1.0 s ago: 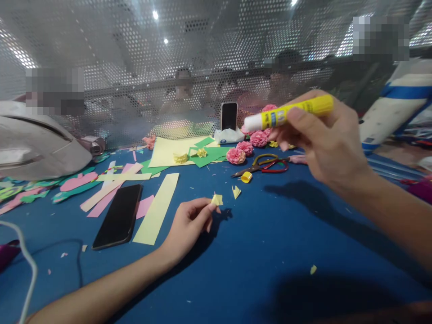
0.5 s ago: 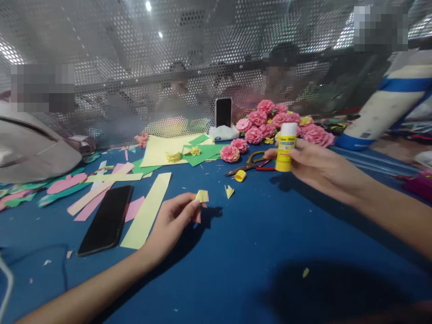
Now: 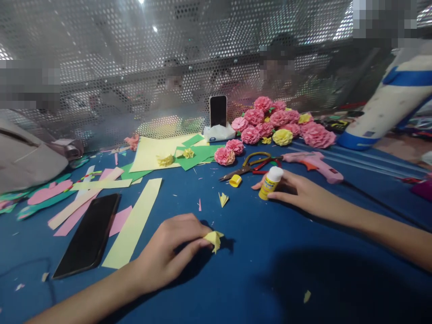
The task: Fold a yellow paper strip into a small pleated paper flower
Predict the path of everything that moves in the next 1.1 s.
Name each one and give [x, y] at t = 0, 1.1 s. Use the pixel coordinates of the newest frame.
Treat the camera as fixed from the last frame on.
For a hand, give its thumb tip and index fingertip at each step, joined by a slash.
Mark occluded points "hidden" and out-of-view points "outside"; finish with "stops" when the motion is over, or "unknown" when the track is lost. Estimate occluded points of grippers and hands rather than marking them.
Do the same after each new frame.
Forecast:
pleated yellow paper flower: [214, 239] [226, 302]
small folded yellow paper piece: [223, 199] [223, 232]
left hand: [207, 239]/[216, 250] [224, 306]/[227, 293]
right hand: [264, 194]/[260, 184] [220, 223]/[221, 227]

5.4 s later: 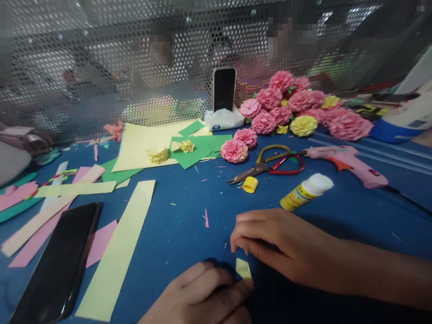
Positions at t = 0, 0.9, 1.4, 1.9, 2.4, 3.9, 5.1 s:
pleated yellow paper flower: [244, 269] [206, 247] [207, 248] [208, 249] [226, 276] [213, 290] [211, 287]
small folded yellow paper piece: hidden [241, 286] [248, 290] [241, 280] [249, 273] [236, 293] [234, 285]
left hand: [249, 315]/[256, 303] [210, 257]/[218, 265] [207, 253]/[217, 269] [207, 257]/[222, 263] [227, 281]/[240, 282] [214, 278]/[227, 284] [216, 279]/[225, 282]
right hand: [239, 246]/[242, 259] [255, 280]/[247, 286] outside/[262, 280] [249, 295]/[245, 259] [251, 284]/[247, 264] outside/[240, 283] [242, 307]/[240, 279]

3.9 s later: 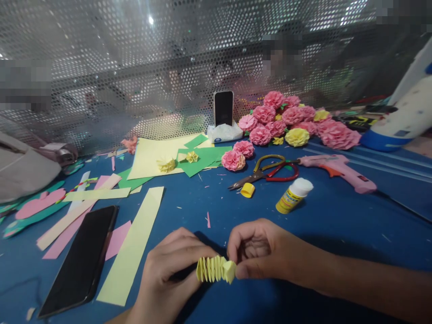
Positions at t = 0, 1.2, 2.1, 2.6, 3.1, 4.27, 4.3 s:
pleated yellow paper flower: [211, 269] [209, 265] [213, 277] [218, 267] [226, 274] [230, 274] [230, 274]
left hand: [212, 261]/[222, 264] [213, 260]/[220, 260] [218, 275]/[223, 265] [214, 265]/[228, 267] [224, 276]/[229, 288] [246, 272]/[230, 318] [245, 272]/[230, 318]
right hand: [239, 291]/[233, 265] [232, 276]/[233, 262] [233, 292]/[235, 269] [228, 284]/[230, 263] [228, 289]/[231, 259] [239, 271]/[250, 287] [239, 271]/[251, 287]

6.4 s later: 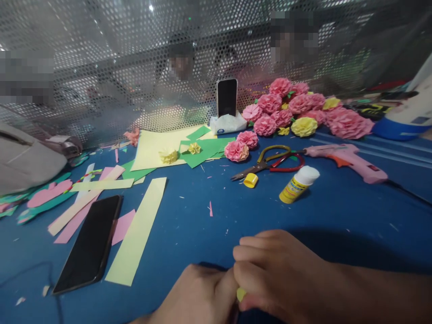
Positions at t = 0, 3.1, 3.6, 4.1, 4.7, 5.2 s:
yellow glue stick: [298, 184] [298, 184] [298, 184] [296, 236] [255, 262] [256, 262]
pleated yellow paper flower: [241, 293] [236, 265] [241, 267] [240, 270] hidden hidden
left hand: [241, 291]/[236, 310] [229, 273]/[229, 279] [239, 287]/[254, 276] [238, 304]/[250, 278] [235, 305]/[247, 282] [235, 301]/[247, 282]
right hand: [234, 304]/[248, 292] [268, 281]/[261, 276] [301, 194]/[299, 169] [277, 242]/[271, 234] [233, 276]/[248, 273] [234, 279]/[249, 276]

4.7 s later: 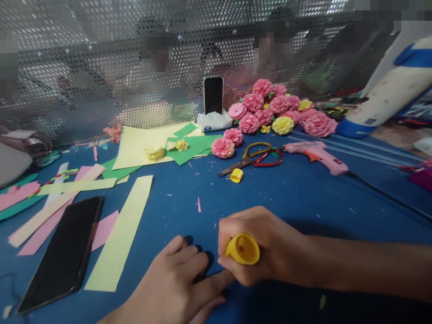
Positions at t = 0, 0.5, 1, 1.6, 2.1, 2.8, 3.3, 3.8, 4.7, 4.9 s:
yellow glue stick: [242, 249] [243, 250] [270, 179] [271, 179] [277, 182] stops
pleated yellow paper flower: hidden hidden [227, 260] [228, 260] [228, 262] [226, 263] [216, 243] [215, 239] [224, 272] [225, 285]
left hand: [224, 292]/[234, 270] [224, 289]/[235, 269] [225, 293]/[237, 267] [225, 292]/[240, 268] [224, 293]/[241, 268] [219, 299]/[220, 294] [219, 261]/[208, 243] [212, 250]/[202, 239] [213, 251]/[215, 250] [217, 256]/[219, 257]
right hand: [221, 265]/[235, 260] [223, 267]/[236, 263] [259, 172]/[250, 177] [266, 190]/[261, 175] [271, 188]/[272, 169] [233, 266]/[223, 246] [223, 250]/[222, 231] [217, 250]/[223, 234] [232, 258]/[230, 248] [228, 269]/[226, 259]

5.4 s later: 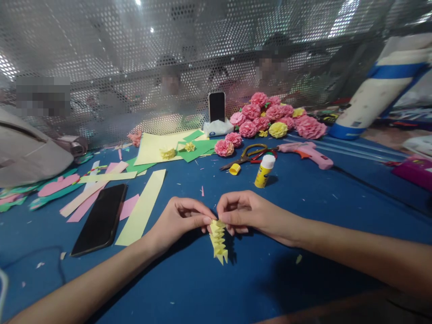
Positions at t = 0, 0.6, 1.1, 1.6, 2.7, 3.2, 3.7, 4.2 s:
pleated yellow paper flower: [219, 240] [222, 246] [222, 250] [226, 251] [214, 199] [215, 206] [217, 217] [216, 224]
left hand: [215, 219]/[215, 221] [218, 224]/[219, 226] [219, 227]/[221, 228] [221, 228]/[223, 230] [204, 199]/[202, 197] [200, 207]/[208, 207] [202, 214]/[213, 217] [206, 213]/[215, 219]
right hand: [217, 219]/[222, 220] [218, 228]/[223, 229] [217, 233]/[222, 226] [218, 238]/[224, 226] [222, 203]/[227, 195] [222, 204]/[220, 201] [220, 205]/[221, 204] [218, 210]/[218, 210]

